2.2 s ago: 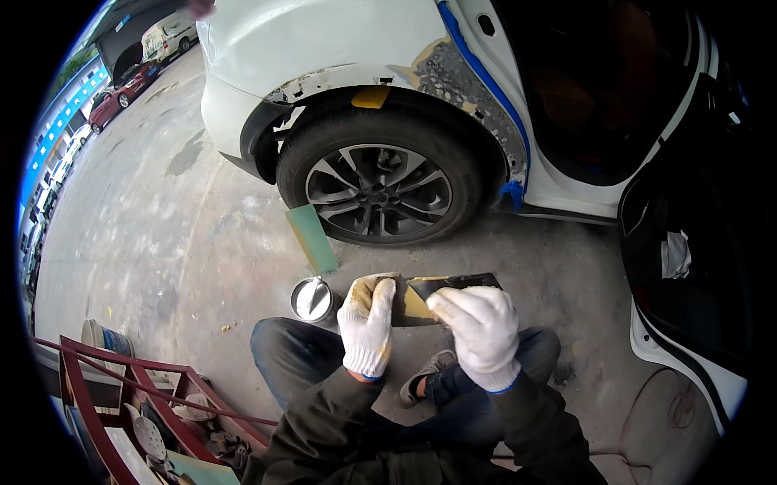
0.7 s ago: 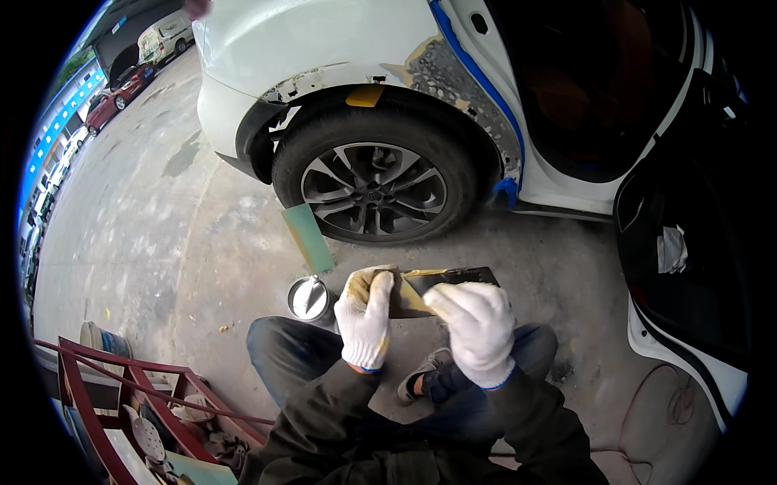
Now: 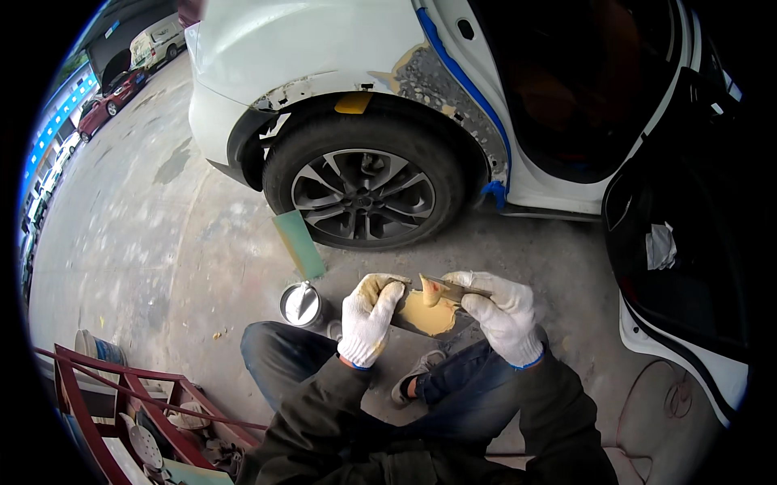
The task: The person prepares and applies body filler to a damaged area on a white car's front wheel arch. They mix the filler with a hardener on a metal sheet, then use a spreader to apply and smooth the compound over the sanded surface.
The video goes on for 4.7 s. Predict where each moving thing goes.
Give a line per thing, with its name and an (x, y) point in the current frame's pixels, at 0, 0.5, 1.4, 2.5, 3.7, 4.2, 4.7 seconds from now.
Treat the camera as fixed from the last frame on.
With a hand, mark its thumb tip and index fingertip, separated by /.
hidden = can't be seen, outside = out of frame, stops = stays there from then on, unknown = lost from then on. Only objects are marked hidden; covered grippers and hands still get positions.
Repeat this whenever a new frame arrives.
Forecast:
metal mixing sheet with yellow filler: (424, 312) (411, 284) (420, 301) (410, 286) (410, 283) (414, 273) (422, 304)
dark metal spreader: (449, 290) (450, 308) (436, 277) (450, 293) (456, 305) (449, 283) (449, 288)
left hand: (396, 287)/(400, 283) (374, 272)/(377, 269) (384, 279)/(390, 275) (374, 279)/(377, 276) (375, 270)/(377, 268) (378, 276)/(379, 271) (393, 281)/(397, 277)
right hand: (462, 302)/(453, 281) (420, 333)/(413, 318) (458, 294)/(453, 274) (431, 329)/(421, 316) (429, 335)/(419, 320) (428, 319)/(420, 305) (462, 301)/(454, 285)

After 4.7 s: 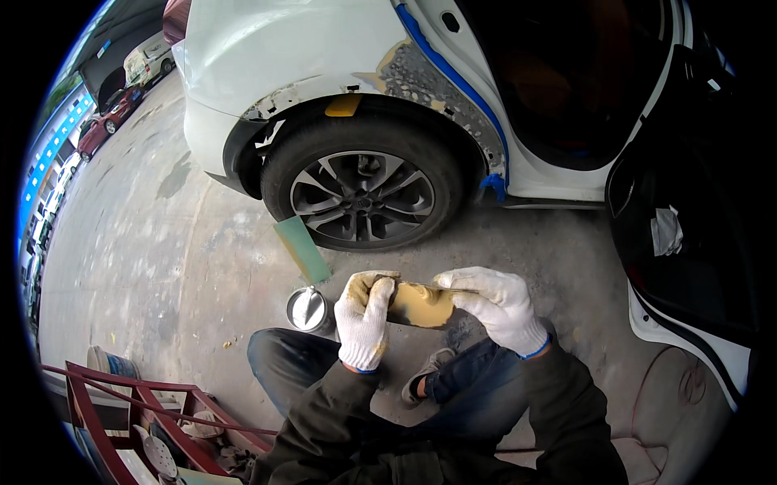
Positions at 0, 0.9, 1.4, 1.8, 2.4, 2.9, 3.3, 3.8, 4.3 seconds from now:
metal mixing sheet with yellow filler: (418, 304) (403, 291) (422, 308) (409, 293) (398, 283) (405, 299) (399, 286) (399, 284) (419, 292)
dark metal spreader: (442, 287) (442, 306) (443, 284) (462, 271) (449, 295) (450, 287) (464, 268) (422, 291) (456, 254)
left hand: (386, 283)/(391, 279) (368, 281)/(370, 279) (389, 285)/(392, 280) (376, 277)/(380, 275) (368, 274)/(370, 272) (367, 276)/(371, 273) (348, 270)/(355, 269) (387, 292)/(390, 283) (387, 277)/(385, 279)
right hand: (457, 300)/(446, 284) (424, 333)/(412, 320) (461, 295)/(453, 278) (447, 305)/(438, 288) (437, 322)/(423, 311) (456, 296)/(446, 282) (476, 255)/(468, 248) (440, 267)/(432, 265) (477, 250)/(462, 228)

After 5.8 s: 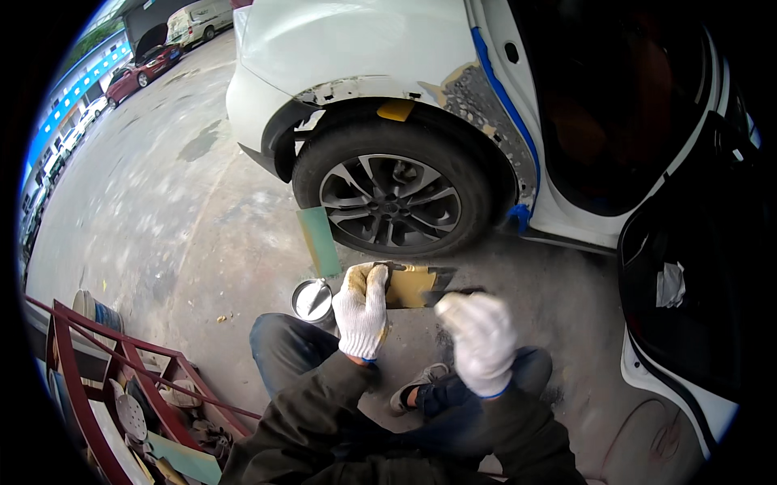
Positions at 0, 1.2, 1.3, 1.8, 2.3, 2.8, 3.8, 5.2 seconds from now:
metal mixing sheet with yellow filler: (412, 286) (420, 294) (430, 281) (434, 315) (426, 288) (430, 287) (433, 283) (423, 298)
dark metal spreader: (452, 297) (462, 292) (457, 295) (461, 292) (461, 314) (466, 294) (463, 307) (488, 284)
left hand: (383, 273)/(387, 272) (394, 279)/(396, 280) (395, 279)/(397, 280) (406, 287)/(410, 285) (395, 272)/(395, 271) (398, 274)/(400, 274) (397, 271)/(398, 272) (387, 274)/(391, 274)
right hand: (450, 320)/(445, 307) (443, 323)/(436, 306) (438, 326)/(431, 309) (477, 304)/(469, 284) (432, 338)/(425, 321) (456, 324)/(448, 305) (441, 331)/(434, 316) (467, 309)/(464, 293)

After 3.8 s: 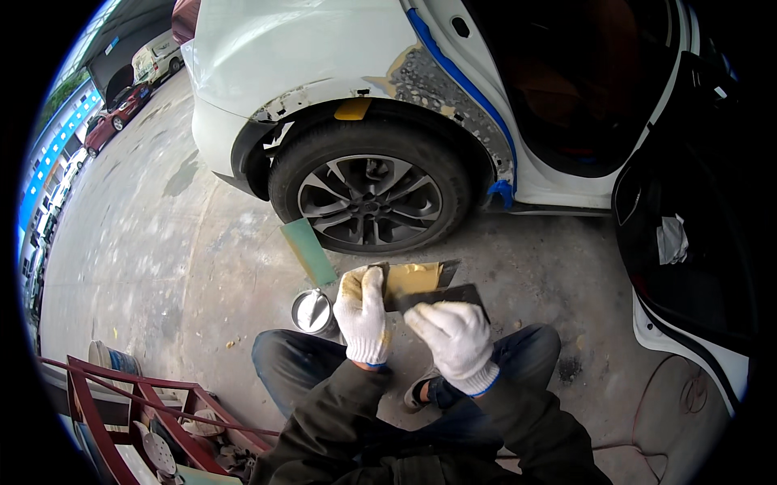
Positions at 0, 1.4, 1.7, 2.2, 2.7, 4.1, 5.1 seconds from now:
metal mixing sheet with yellow filler: (412, 280) (404, 296) (406, 288) (409, 280) (429, 305) (425, 291) (407, 303)
dark metal spreader: (444, 301) (467, 273) (452, 307) (449, 282) (442, 272) (449, 273) (444, 285)
left hand: (373, 274)/(375, 274) (363, 278)/(369, 278) (368, 277)/(372, 278) (374, 282)/(378, 281) (388, 282)/(392, 281) (413, 302)/(415, 301) (373, 278)/(375, 279)
right hand: (426, 328)/(415, 314) (450, 302)/(442, 287) (426, 335)/(415, 320) (424, 322)/(415, 309) (459, 280)/(447, 256) (458, 268)/(449, 264) (458, 298)/(446, 284)

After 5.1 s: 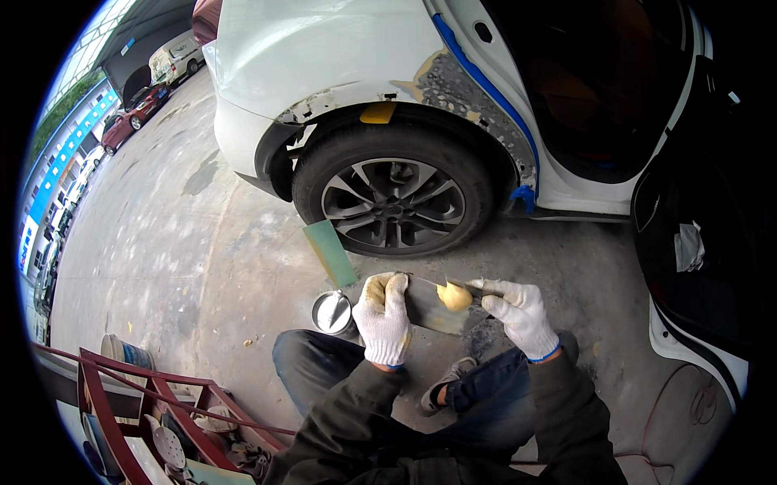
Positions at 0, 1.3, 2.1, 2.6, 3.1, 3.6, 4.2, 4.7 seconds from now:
metal mixing sheet with yellow filler: (433, 306) (437, 291) (379, 313) (409, 301) (418, 311) (418, 303) (464, 297) (434, 318)
dark metal spreader: (471, 289) (483, 340) (446, 329) (414, 354) (482, 323) (472, 315) (497, 288) (474, 305)
left hand: (401, 280)/(403, 280) (390, 276)/(392, 275) (387, 295)/(408, 301) (404, 312)/(416, 313) (375, 286)/(379, 288) (381, 292)/(388, 296) (443, 330)/(436, 322) (406, 290)/(405, 293)
right hand: (484, 301)/(473, 287) (470, 317)/(440, 328) (456, 307)/(440, 312) (429, 325)/(419, 322) (501, 322)/(495, 313) (482, 294)/(483, 304) (512, 273)/(502, 270) (479, 320)/(468, 303)

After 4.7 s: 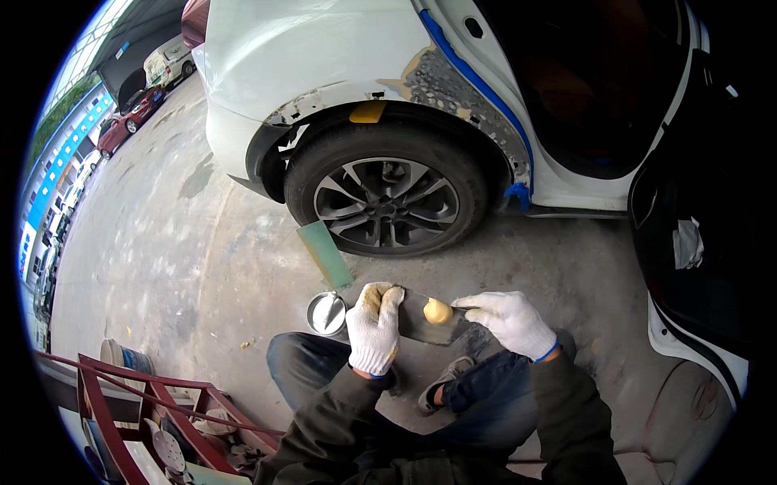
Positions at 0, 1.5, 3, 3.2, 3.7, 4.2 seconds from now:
metal mixing sheet with yellow filler: (426, 319) (435, 318) (428, 313) (420, 300) (428, 288) (429, 295)
dark metal spreader: (466, 306) (476, 306) (468, 299) (475, 287) (472, 310) (484, 277)
right hand: (472, 321)/(460, 304) (483, 316)/(475, 301) (474, 307)/(465, 295) (454, 320)/(444, 304) (444, 343)/(437, 330) (488, 307)/(483, 290)

